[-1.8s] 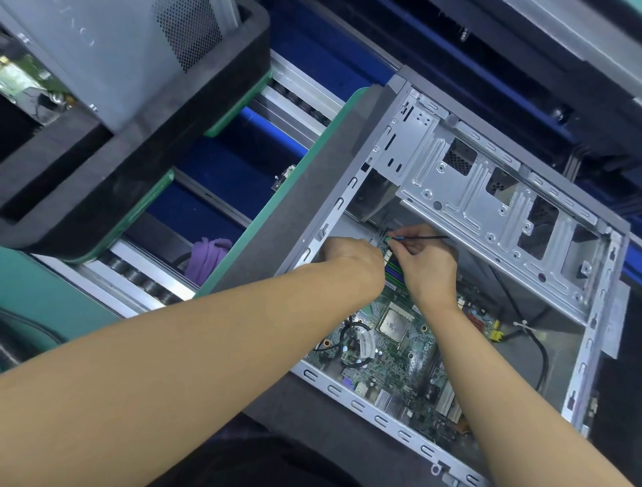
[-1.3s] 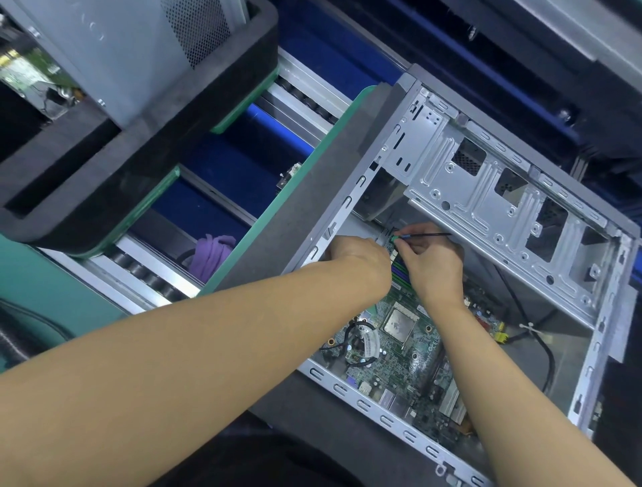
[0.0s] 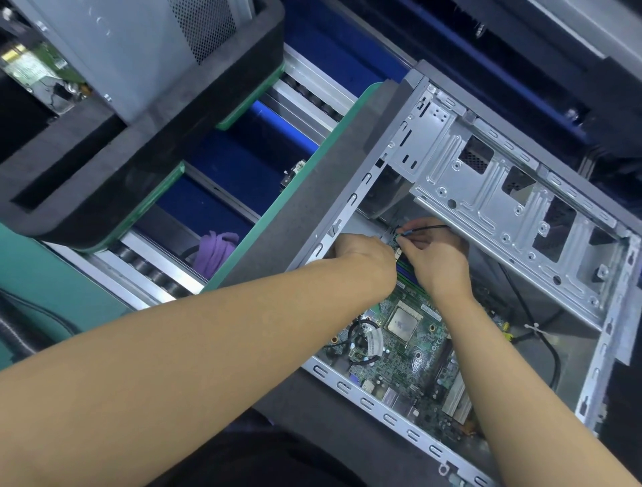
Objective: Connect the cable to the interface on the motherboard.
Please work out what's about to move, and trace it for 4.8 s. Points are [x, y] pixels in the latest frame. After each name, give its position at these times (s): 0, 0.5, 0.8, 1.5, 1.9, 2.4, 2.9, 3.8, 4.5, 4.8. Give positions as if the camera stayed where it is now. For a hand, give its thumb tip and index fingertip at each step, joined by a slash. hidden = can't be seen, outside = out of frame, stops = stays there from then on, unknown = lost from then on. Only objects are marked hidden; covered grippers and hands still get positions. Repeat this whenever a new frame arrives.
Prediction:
black cable with green connector: [426, 227] [442, 237] [445, 241] [432, 237] [427, 243] hidden hidden [415, 244] [425, 238] [422, 233]
left hand: [365, 279]/[371, 248] [400, 250]/[406, 256] [404, 260]/[407, 264] [348, 279]/[355, 261] [366, 264]/[366, 246] [389, 239]/[390, 245] [395, 239]/[397, 239] [391, 237]/[389, 233] [388, 241]/[400, 239] [389, 240]/[399, 238]
right hand: [398, 237]/[403, 233] [436, 257]/[428, 245] [440, 259]/[428, 246] [420, 233]/[419, 237] [412, 238]/[411, 241] [423, 238]/[421, 254] [422, 234]/[417, 251] [409, 242]/[407, 259] [409, 235]/[399, 247] [405, 236]/[401, 235]

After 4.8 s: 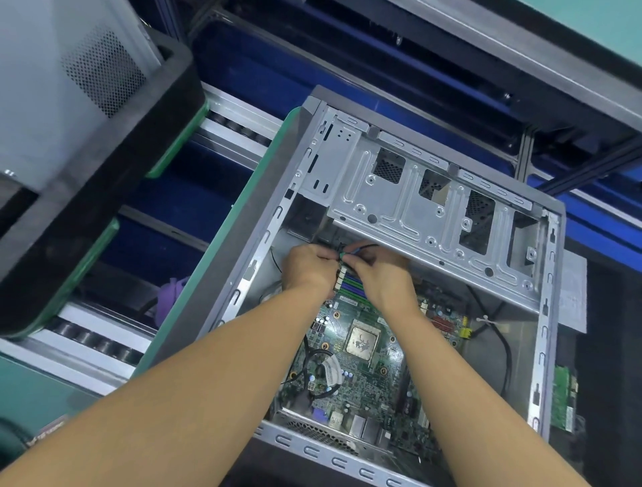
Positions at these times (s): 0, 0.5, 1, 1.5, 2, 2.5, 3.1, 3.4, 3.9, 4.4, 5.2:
black cable with green connector: [363, 246] [367, 249] [369, 249] [370, 249] [361, 244] [353, 240] [355, 241] [351, 242] hidden hidden [385, 250]
left hand: [333, 259]/[340, 256] [330, 259]/[341, 255] [325, 259]/[340, 255] [324, 259]/[339, 255] [323, 257]/[337, 252] [324, 259]/[335, 257] [325, 255]/[337, 256] [318, 248]/[324, 250] [324, 254]/[327, 259] [319, 257]/[318, 262] [319, 312]/[305, 300]
right hand: [347, 252]/[345, 252] [346, 254]/[353, 256] [344, 253]/[346, 256] [341, 253]/[345, 257] [339, 255]/[349, 258] [336, 255]/[346, 256] [341, 252]/[351, 273] [341, 248]/[347, 263] [344, 256]/[340, 266] [337, 250]/[339, 266] [440, 389]/[415, 364]

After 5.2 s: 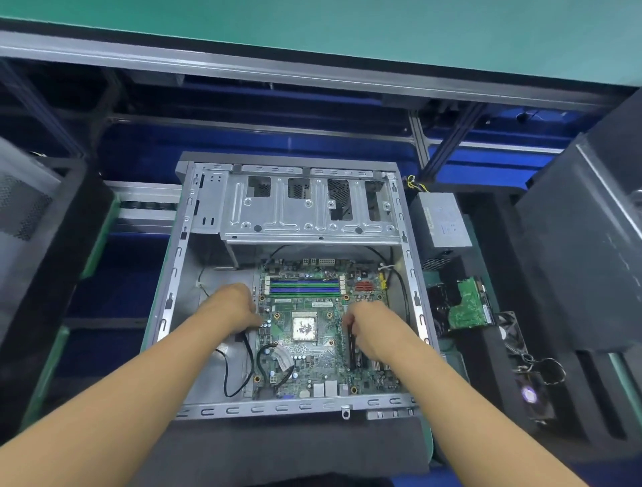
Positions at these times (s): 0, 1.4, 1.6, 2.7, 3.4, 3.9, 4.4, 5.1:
black cable with green connector: [281, 248] [281, 248] [281, 248] [281, 248] [309, 250] [306, 250] stops
thin black cable with white label: [231, 395] [231, 395] [231, 395] [231, 395] [231, 395] [231, 395] [231, 395] [237, 361]
left hand: [260, 320]/[246, 315] [291, 297]/[294, 297] [319, 294]/[327, 280] [266, 272]/[262, 270] [293, 257]/[280, 270] unknown
right hand: [370, 333]/[349, 324] [369, 354]/[362, 349] [372, 340]/[364, 336] [346, 306]/[338, 293] [350, 267]/[352, 271] unknown

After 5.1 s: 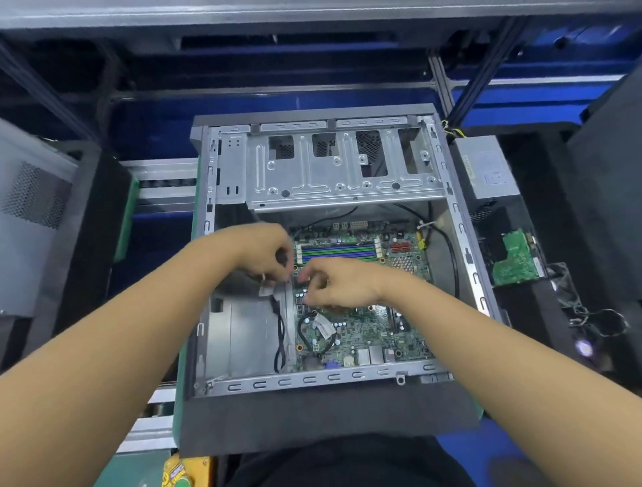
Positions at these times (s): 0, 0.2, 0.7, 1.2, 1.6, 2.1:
thin black cable with white label: [280, 331] [283, 268] [319, 306] [332, 309] [339, 300] [340, 301]
left hand: [279, 276]/[283, 275] [326, 249]/[328, 249] [369, 248]/[373, 235] [382, 230]/[378, 233] [400, 222]/[383, 241] [407, 227]/[397, 232]
right hand: [302, 297]/[301, 281] [300, 281]/[302, 267] [343, 269]/[337, 282] [366, 291]/[357, 291] [366, 312]/[359, 311] [365, 316]/[360, 316]

